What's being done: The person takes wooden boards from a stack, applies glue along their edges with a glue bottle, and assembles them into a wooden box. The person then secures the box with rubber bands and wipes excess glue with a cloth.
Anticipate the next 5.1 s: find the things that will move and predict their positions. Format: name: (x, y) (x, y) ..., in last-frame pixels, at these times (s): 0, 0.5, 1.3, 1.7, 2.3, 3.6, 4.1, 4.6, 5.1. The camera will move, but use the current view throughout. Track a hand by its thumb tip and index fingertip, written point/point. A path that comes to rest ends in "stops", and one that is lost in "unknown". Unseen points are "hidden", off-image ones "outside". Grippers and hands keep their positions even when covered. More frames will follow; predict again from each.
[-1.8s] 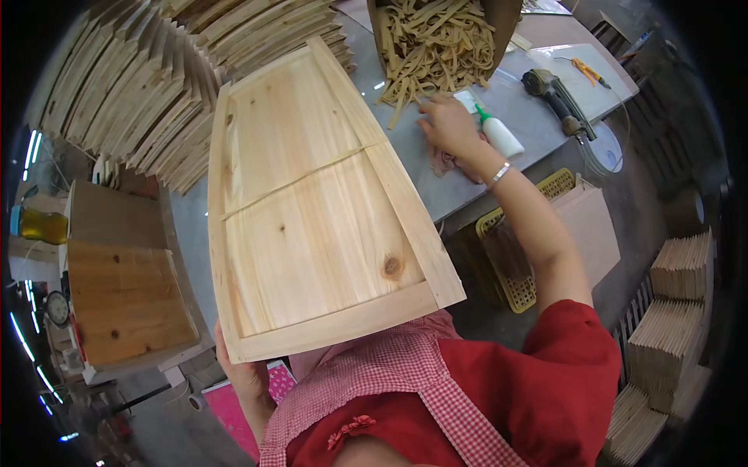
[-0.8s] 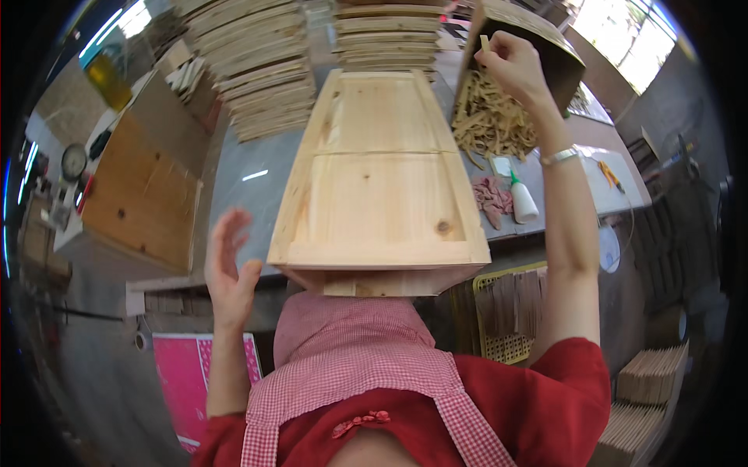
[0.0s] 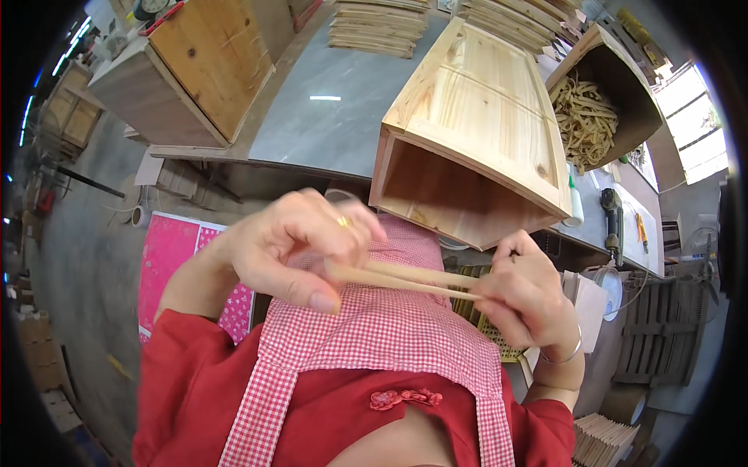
wooden box: (477, 138) (477, 138) (477, 138) (477, 138) (475, 129) (442, 38) (584, 68) (512, 38) (428, 22)
tan rubber band: (403, 278) (418, 223) hidden hidden hidden hidden hidden hidden hidden
tan rubber band: (496, 91) (496, 91) (496, 91) (496, 91) (496, 122) (455, 113) (418, 128) (495, 74) (405, 43)
pink cloth: (562, 182) (562, 182) (562, 182) (562, 182) (562, 182) (562, 182) (562, 182) (562, 182) (489, 108)
left hand: (337, 303)/(323, 283) (323, 193)/(334, 184) (333, 200)/(354, 188) (417, 38)/(406, 52) (464, 38)/(437, 48) (370, 37)/(359, 36) (585, 15)/(585, 3) outside outside
right hand: (475, 303)/(483, 297) (533, 254)/(536, 259) (515, 259)/(513, 249) (568, 114)/(563, 128) (550, 87)/(556, 107) (507, 98)/(517, 92) (489, 104)/(477, 111) (536, 146)/(538, 147) (470, 121)/(467, 110)

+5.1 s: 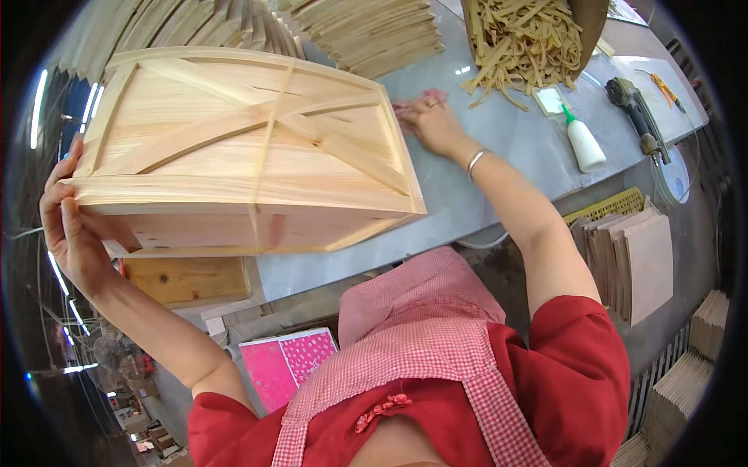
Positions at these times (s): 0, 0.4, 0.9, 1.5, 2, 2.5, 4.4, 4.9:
wooden box: (251, 152) (270, 164) (339, 161) (199, 270) (238, 194) (223, 207) hidden hidden
tan rubber band: (257, 193) (317, 220) (354, 205) (244, 290) (431, 173) (271, 254) hidden hidden
pink cloth: (421, 107) (471, 107) (504, 128) stops
left hand: (69, 197)/(75, 187) (164, 39)/(176, 27) (288, 1)/(264, 2) (133, 212)/(129, 204) (301, 142)/(311, 150) (249, 153)/(261, 173) outside (338, 258)/(321, 232)
right hand: (418, 128)/(408, 119) (484, 122)/(483, 113) (393, 66)/(394, 82) outside unknown

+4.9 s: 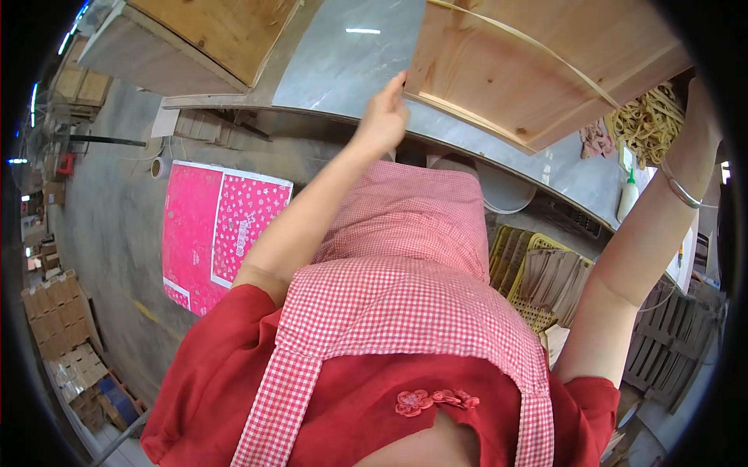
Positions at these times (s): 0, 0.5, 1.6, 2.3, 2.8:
pink cloth: (597, 138) (597, 138) (426, 133) (523, 183) (593, 166)
left hand: (406, 108)/(403, 74) (448, 180)/(454, 145) (424, 139)/(420, 120) (481, 196)/(487, 185) (377, 109)/(382, 81)

